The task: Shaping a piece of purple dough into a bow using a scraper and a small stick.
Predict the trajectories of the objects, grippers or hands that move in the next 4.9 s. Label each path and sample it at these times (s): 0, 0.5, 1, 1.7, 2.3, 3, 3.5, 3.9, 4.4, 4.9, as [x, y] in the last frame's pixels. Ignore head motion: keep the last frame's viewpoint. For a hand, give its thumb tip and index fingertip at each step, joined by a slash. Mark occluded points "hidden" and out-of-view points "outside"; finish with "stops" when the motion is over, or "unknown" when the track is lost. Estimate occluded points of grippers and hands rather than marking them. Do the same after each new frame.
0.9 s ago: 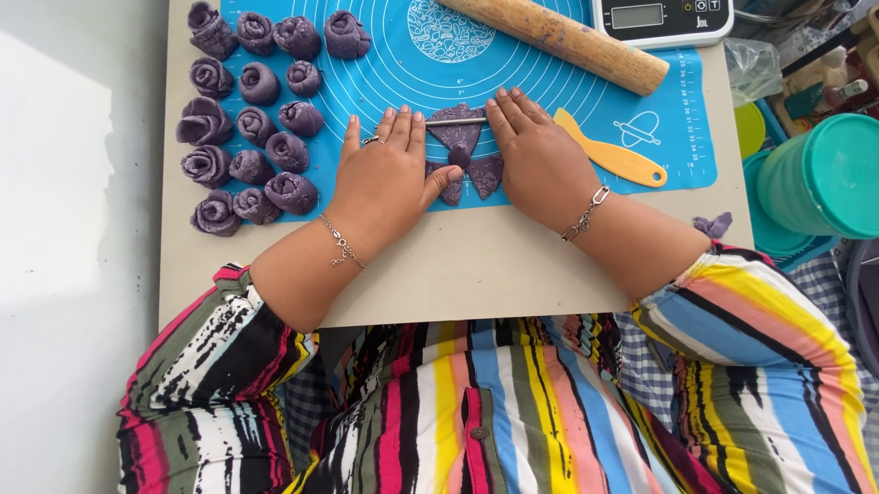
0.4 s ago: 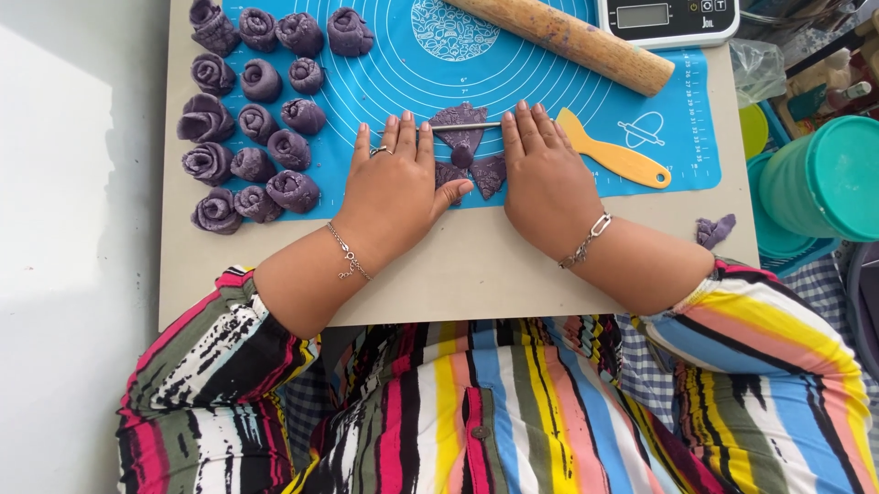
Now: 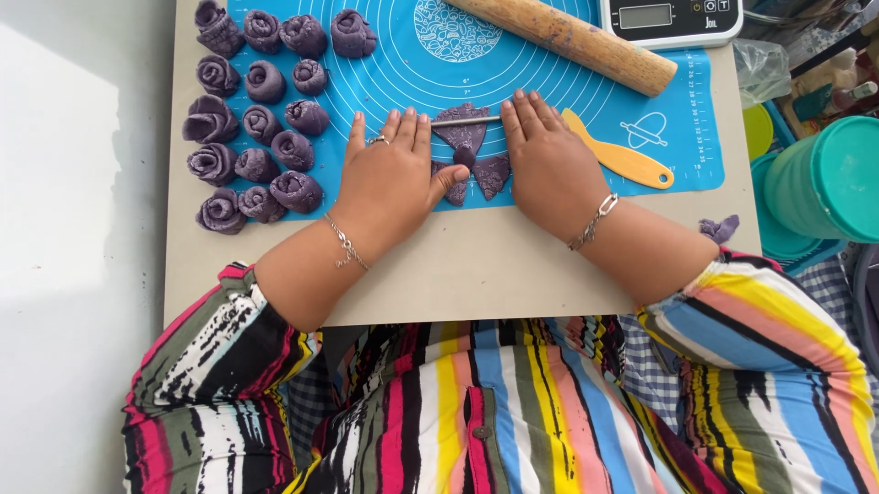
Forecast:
thin metal stick: [464, 121] [461, 115] [466, 130] [465, 130] [464, 124] [461, 120] [465, 147] [464, 131] [465, 144] [464, 140]
left hand: [467, 172]/[426, 115] [462, 161]/[422, 112] [470, 180]/[428, 135] [472, 192]/[426, 132] [468, 178]/[425, 117] [464, 169]/[423, 116] [473, 189]/[428, 166] [472, 188]/[427, 133] [476, 198]/[430, 153] [472, 188]/[429, 146]
right hand: [521, 157]/[503, 104] [528, 149]/[503, 99] [527, 171]/[506, 122] [507, 168]/[504, 119] [512, 155]/[500, 102] [529, 151]/[501, 110] [523, 173]/[508, 143] [526, 159]/[502, 121] [518, 182]/[504, 146] [524, 176]/[503, 136]

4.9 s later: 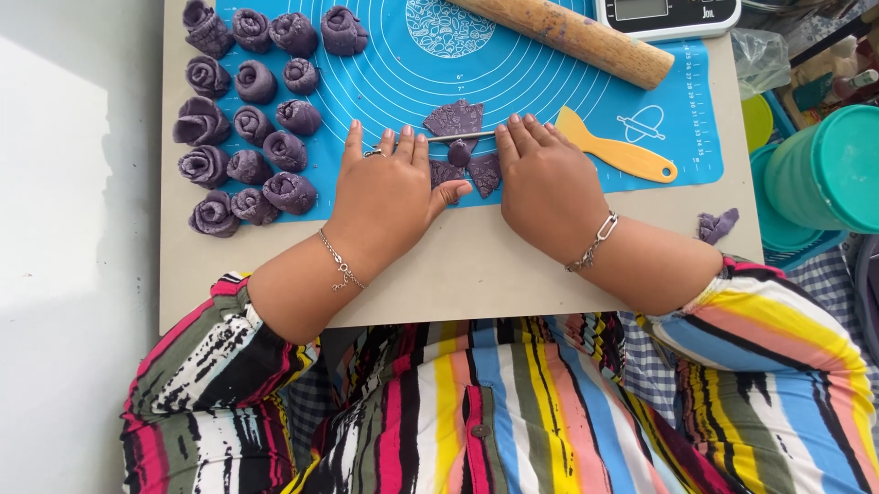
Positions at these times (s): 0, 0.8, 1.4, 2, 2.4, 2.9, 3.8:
left hand: [467, 185]/[424, 142] [472, 193]/[430, 134] [471, 187]/[429, 132] [469, 179]/[426, 140] [462, 167]/[424, 122] [464, 173]/[423, 134] [466, 178]/[421, 129]
right hand: [520, 172]/[498, 132] [520, 166]/[495, 123] [516, 174]/[496, 135] [516, 172]/[496, 134] [519, 157]/[493, 113] [519, 159]/[495, 124] [505, 163]/[494, 123]

